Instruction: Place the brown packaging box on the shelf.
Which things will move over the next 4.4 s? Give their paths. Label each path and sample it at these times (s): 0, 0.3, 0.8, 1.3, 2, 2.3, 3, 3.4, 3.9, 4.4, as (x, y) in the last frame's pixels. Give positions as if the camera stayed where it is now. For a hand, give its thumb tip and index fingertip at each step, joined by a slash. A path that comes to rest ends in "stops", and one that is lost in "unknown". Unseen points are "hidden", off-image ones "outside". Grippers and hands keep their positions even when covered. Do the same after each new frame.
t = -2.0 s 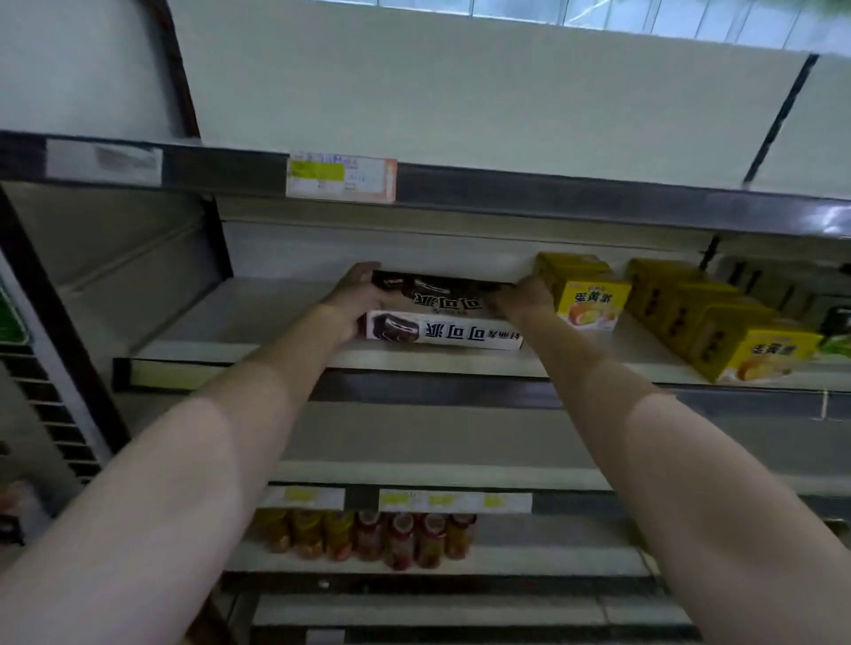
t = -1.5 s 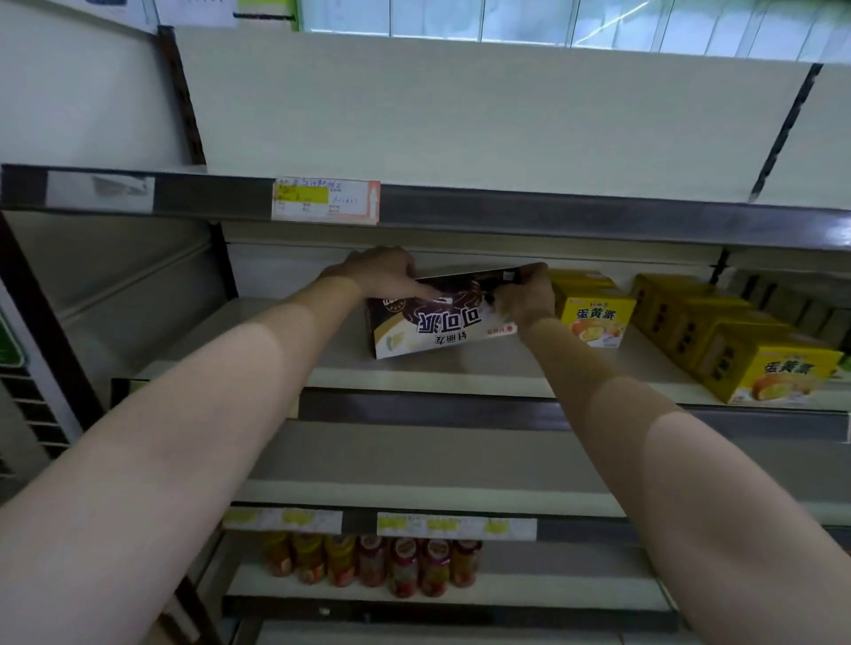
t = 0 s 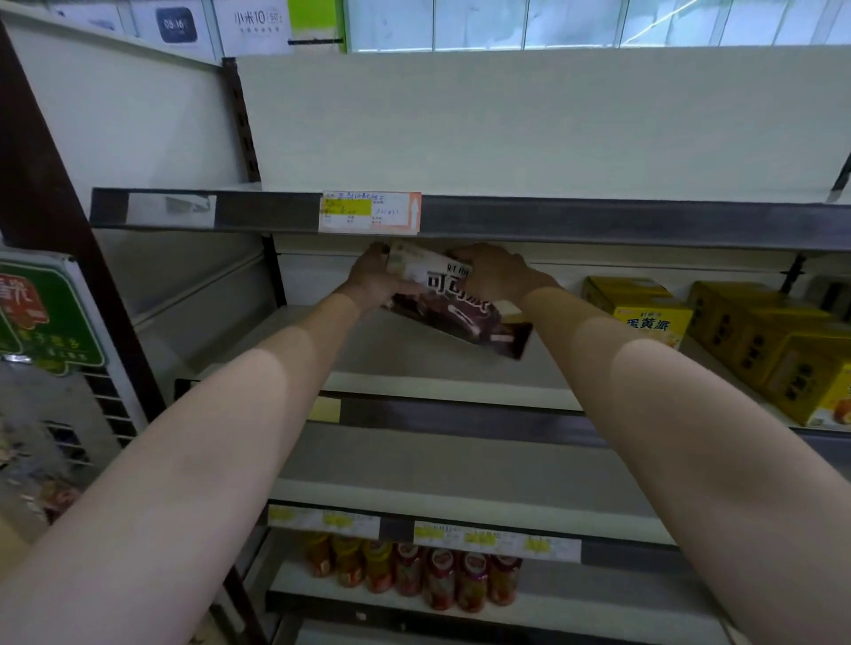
brown and white cocoa pie box: (455, 301) (464, 315) (493, 301) (500, 292) (498, 299) (498, 299) hidden hidden hidden hidden
left hand: (435, 292)/(398, 255) (428, 322)/(420, 281) (454, 306)/(446, 268) (454, 306)/(457, 263) (509, 327)/(514, 325) (722, 443)/(719, 441) unknown
right hand: (460, 283)/(446, 259) (465, 301)/(457, 273) (539, 312)/(537, 272) (547, 301)/(543, 264) (574, 329)/(573, 308) (821, 501)/(815, 482) unknown

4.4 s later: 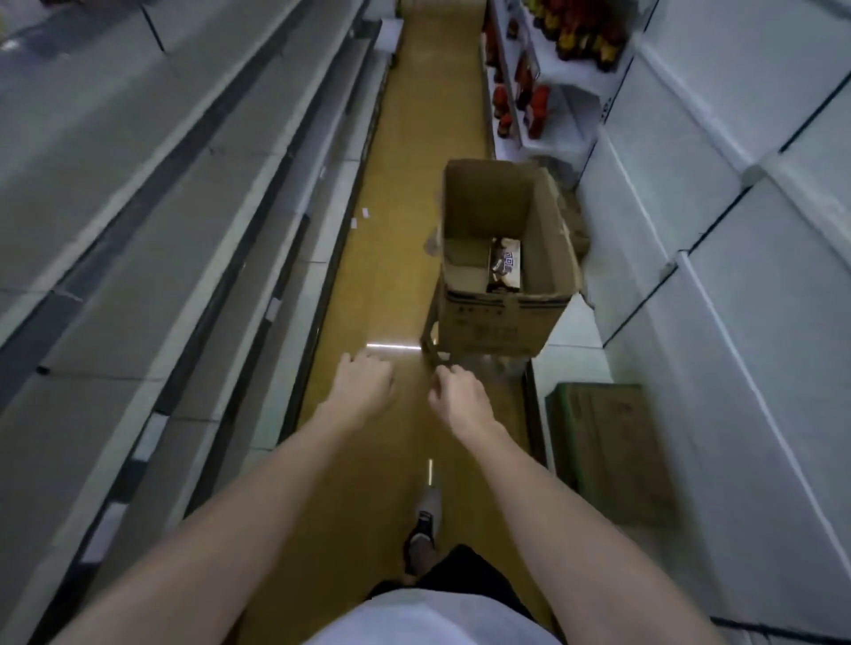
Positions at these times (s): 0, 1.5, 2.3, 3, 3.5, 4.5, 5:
brown and white cocoa pie box: hidden (516, 306) (502, 319) (522, 258) (532, 297) outside hidden
left hand: (390, 373)/(385, 380) (493, 273)/(504, 279) (501, 285)/(516, 301) (553, 237)/(571, 255) (566, 277)/(571, 292) unknown
right hand: (433, 388)/(437, 379) (492, 292)/(504, 306) (489, 297)/(491, 320) (524, 227)/(526, 246) (525, 275)/(542, 308) unknown

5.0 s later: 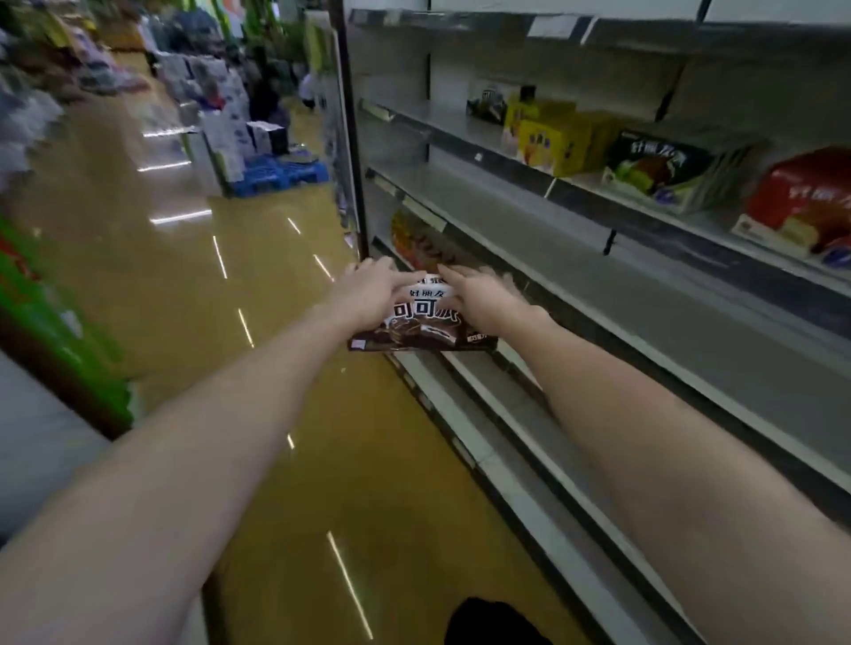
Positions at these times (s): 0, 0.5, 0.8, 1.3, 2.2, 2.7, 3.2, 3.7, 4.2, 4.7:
brown and white cocoa pie box: (423, 314) (404, 201) (402, 153) (420, 104) (496, 116) (504, 116) (507, 119) (507, 119) hidden hidden
left hand: (412, 289)/(424, 272) (393, 169)/(404, 159) (386, 123)/(396, 113) (393, 81)/(406, 67) (464, 115)/(481, 82) (469, 113)/(485, 79) (471, 99)/(482, 93) (449, 160)/(449, 166) (401, 370)/(401, 364) (366, 570)/(370, 570)
right hand: (437, 301)/(440, 266) (412, 180)/(418, 159) (405, 133)/(411, 117) (410, 88)/(421, 71) (473, 111)/(496, 83) (475, 112)/(499, 81) (477, 108)/(488, 99) (449, 194)/(454, 200) (370, 406)/(365, 413) (330, 606)/(335, 639)

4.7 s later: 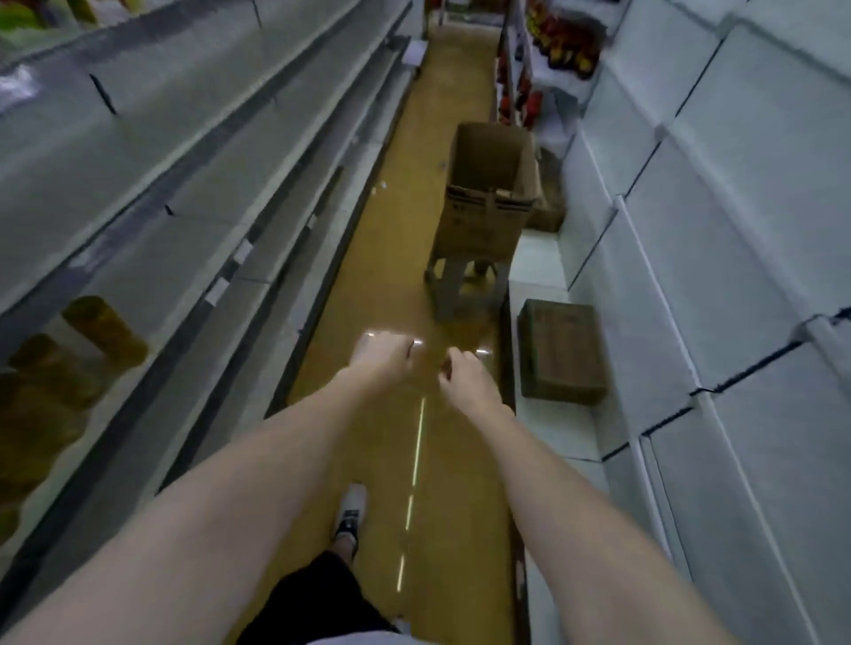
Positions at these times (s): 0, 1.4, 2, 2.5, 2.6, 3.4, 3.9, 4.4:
brown and white cocoa pie box: hidden (509, 138) (505, 163) (499, 191) (499, 192) (484, 109) (391, 76) (328, 64)
left hand: (412, 347)/(407, 357) (482, 142)/(481, 146) (495, 173)/(506, 173) (493, 194)/(511, 199) (491, 197)/(510, 201) (479, 124)/(493, 104) (388, 73)/(384, 58) (313, 53)/(310, 43)
right hand: (440, 371)/(445, 360) (502, 156)/(504, 155) (494, 184)/(501, 190) (482, 209)/(507, 213) (483, 212)/(507, 213) (491, 127)/(505, 116) (405, 91)/(399, 73) (335, 59)/(323, 44)

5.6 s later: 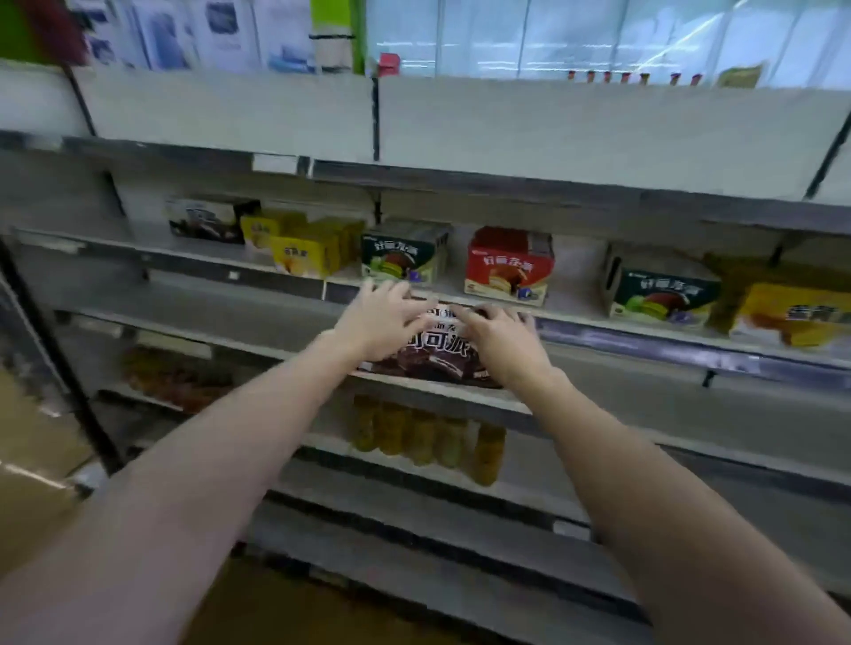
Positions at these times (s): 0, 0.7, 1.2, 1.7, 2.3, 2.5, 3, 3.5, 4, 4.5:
brown and white cocoa pie box: (207, 219) (207, 219) (207, 219) (207, 219) (207, 219) (207, 219) (207, 219) (207, 219) (207, 219) (206, 199)
brown and white cocoa pie box: (432, 344) (188, 249) (165, 220) (180, 226) (179, 223) (176, 224) (185, 222) (187, 222) (166, 216) (166, 215)
left hand: (432, 316)/(434, 297) (174, 227)/(172, 213) (152, 204)/(147, 192) (176, 234)/(171, 206) (175, 235)/(180, 201) (167, 242)/(176, 201) (178, 239)/(184, 197) (179, 238)/(187, 199) (147, 203)/(156, 191) (132, 178)/(160, 198)
right hand: (477, 333)/(453, 300) (223, 237)/(200, 209) (191, 209)/(174, 190) (185, 230)/(193, 203) (185, 226)/(188, 200) (183, 228)/(186, 201) (196, 239)/(196, 200) (195, 236)/(197, 199) (191, 216)/(201, 198) (190, 180)/(227, 201)

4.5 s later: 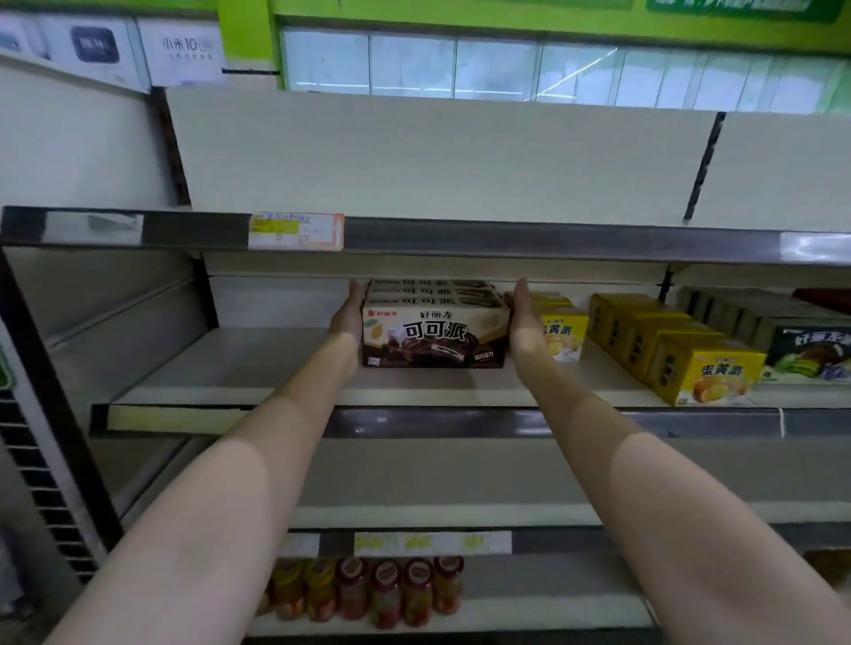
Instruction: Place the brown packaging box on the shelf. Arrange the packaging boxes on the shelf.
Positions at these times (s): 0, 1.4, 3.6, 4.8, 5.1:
left hand: (357, 275)/(385, 300) (381, 294)/(383, 290) (535, 322)/(530, 320) (690, 334)/(672, 324) (681, 328)/(655, 323)
right hand: (524, 274)/(502, 294) (480, 289)/(469, 299) (546, 328)/(555, 303) (717, 346)/(706, 347) (720, 320)/(712, 318)

